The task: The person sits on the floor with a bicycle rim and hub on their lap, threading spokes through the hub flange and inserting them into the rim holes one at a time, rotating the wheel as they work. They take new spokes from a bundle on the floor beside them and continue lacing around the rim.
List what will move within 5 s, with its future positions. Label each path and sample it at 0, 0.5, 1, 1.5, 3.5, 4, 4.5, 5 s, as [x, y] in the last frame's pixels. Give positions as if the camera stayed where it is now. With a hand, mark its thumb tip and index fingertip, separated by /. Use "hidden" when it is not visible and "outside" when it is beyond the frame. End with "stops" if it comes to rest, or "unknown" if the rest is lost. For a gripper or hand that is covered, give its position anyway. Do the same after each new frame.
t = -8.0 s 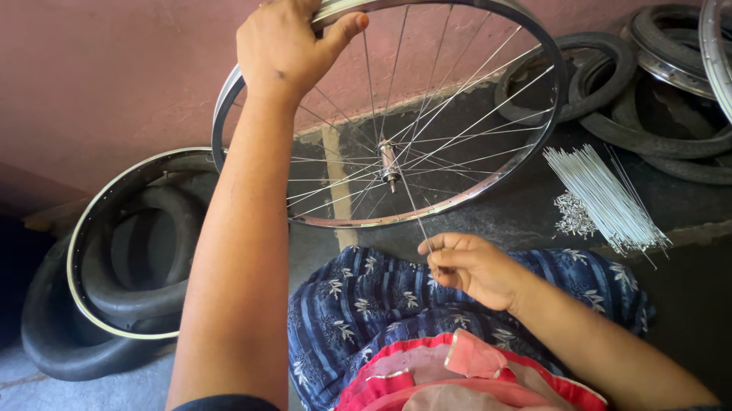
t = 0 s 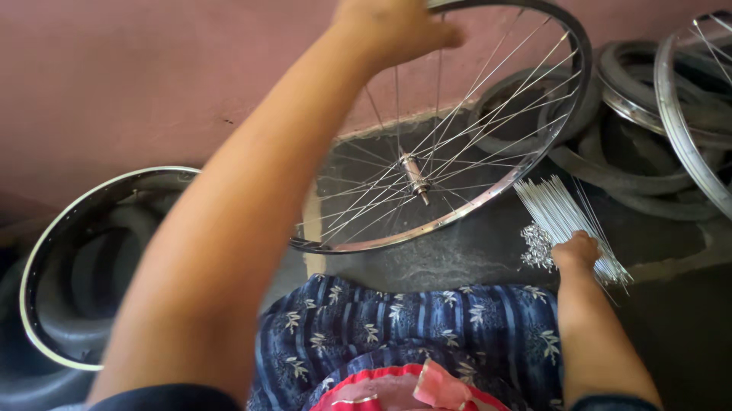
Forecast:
spoked bicycle wheel: [414, 174] [439, 164] [390, 178] [377, 172] [379, 170] stops
thin metal spoke: hidden hidden hidden hidden [440, 228] [415, 238] [418, 223] [403, 197]
left hand: [462, 37]/[434, 6] [292, 157]/[285, 148] [359, 52]/[339, 36] [362, 63]/[344, 20] [361, 60]/[332, 32] [363, 69]/[336, 41] unknown
right hand: [556, 244]/[575, 229] [580, 252]/[588, 255] [582, 253]/[588, 256] [595, 264]/[606, 263] [464, 324]/[452, 315] [442, 301]/[428, 295] [448, 269]/[434, 266] [451, 207]/[457, 175]

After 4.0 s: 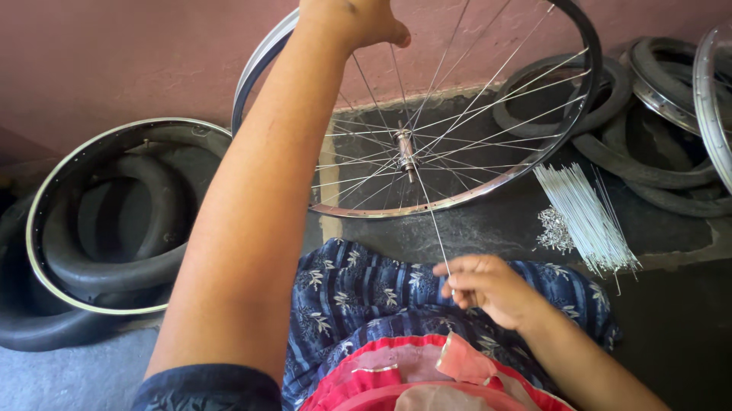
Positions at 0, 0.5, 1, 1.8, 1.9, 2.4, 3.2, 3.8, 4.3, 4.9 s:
spoked bicycle wheel: [406, 148] [408, 148] [410, 148] [409, 133] [409, 133] [406, 134] [410, 143] stops
thin metal spoke: [431, 217] [436, 203] [426, 176] [431, 161] [431, 161] [427, 159] [436, 172] stops
thin metal spoke: hidden hidden hidden hidden hidden [594, 183] [425, 202] [413, 178] [411, 192] [409, 193]
right hand: [453, 278]/[437, 273] [461, 248]/[447, 246] [470, 190]/[478, 160] [592, 235]/[601, 238] [593, 238]/[600, 241] [579, 233]/[586, 228] [444, 250]/[443, 234] [427, 208]/[424, 198] [435, 202]/[447, 171] [412, 240]/[423, 191]

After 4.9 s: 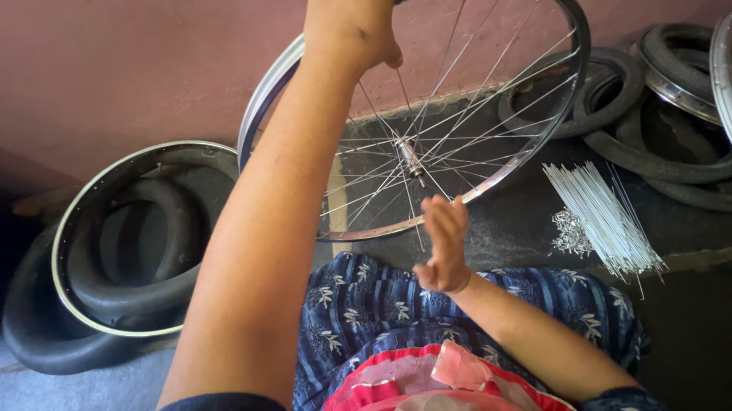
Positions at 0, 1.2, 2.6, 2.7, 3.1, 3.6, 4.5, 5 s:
thin metal spoke: hidden hidden hidden hidden hidden [492, 212] [448, 193] [446, 195]
right hand: [416, 257]/[424, 207] [575, 218]/[583, 211] [610, 237]/[622, 238] [609, 239]/[621, 240] [623, 240]/[633, 238] [525, 290]/[519, 258] [468, 226]/[455, 199] [462, 231]/[452, 203]

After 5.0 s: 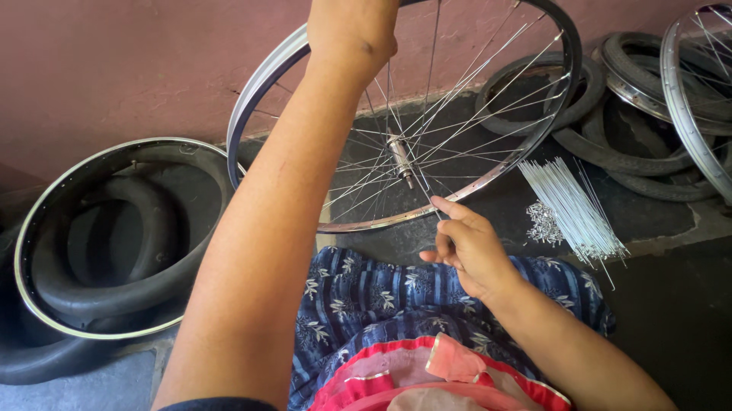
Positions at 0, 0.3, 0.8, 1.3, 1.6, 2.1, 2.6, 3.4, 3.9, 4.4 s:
spoked bicycle wheel: [400, 155] [399, 153] [395, 152] [395, 152] [395, 150] [394, 148] [396, 147] [392, 141] [393, 140] [388, 147]
thin metal spoke: hidden hidden hidden hidden hidden hidden hidden hidden [581, 211] [452, 206]
left hand: [377, 32]/[382, 12] [375, 33]/[383, 10] [379, 43]/[366, 19] [376, 43]/[363, 18] [377, 43]/[365, 19] [378, 41]/[368, 10] [379, 39]/outside [368, 23]/[353, 5] [369, 24]/outside [351, 36]/outside
right hand: [441, 226]/[432, 201] [439, 223]/[429, 200] [460, 244]/[446, 221] [456, 222]/[443, 202] [454, 220]/[441, 202] [444, 193]/[439, 181] [425, 130]/[435, 111] [577, 243]/[590, 240] [600, 236]/[597, 233] [519, 271]/[507, 247]

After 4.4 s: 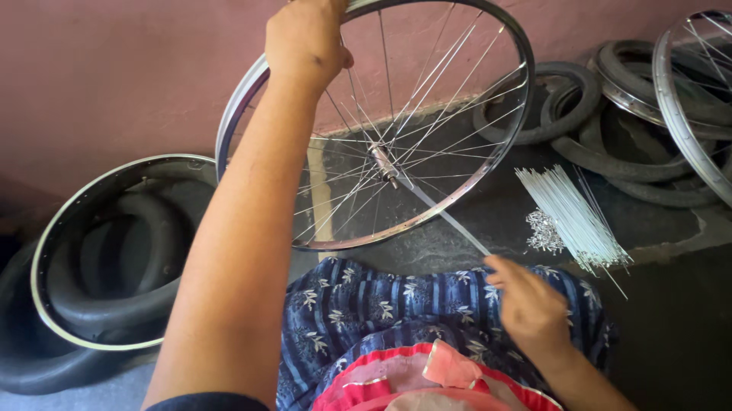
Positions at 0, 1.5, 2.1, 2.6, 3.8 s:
thin metal spoke: [446, 217] [409, 201] [411, 202] [401, 194] hidden
left hand: [345, 59]/[338, 20] [351, 57]/[335, 37] [353, 58]/[335, 39] [353, 58]/[336, 39] [362, 48]/[348, 39]
right hand: [513, 280]/[500, 256] [441, 250]/[430, 226] [444, 250]/[432, 228] [421, 228]/[412, 205] [586, 248]/[595, 248]

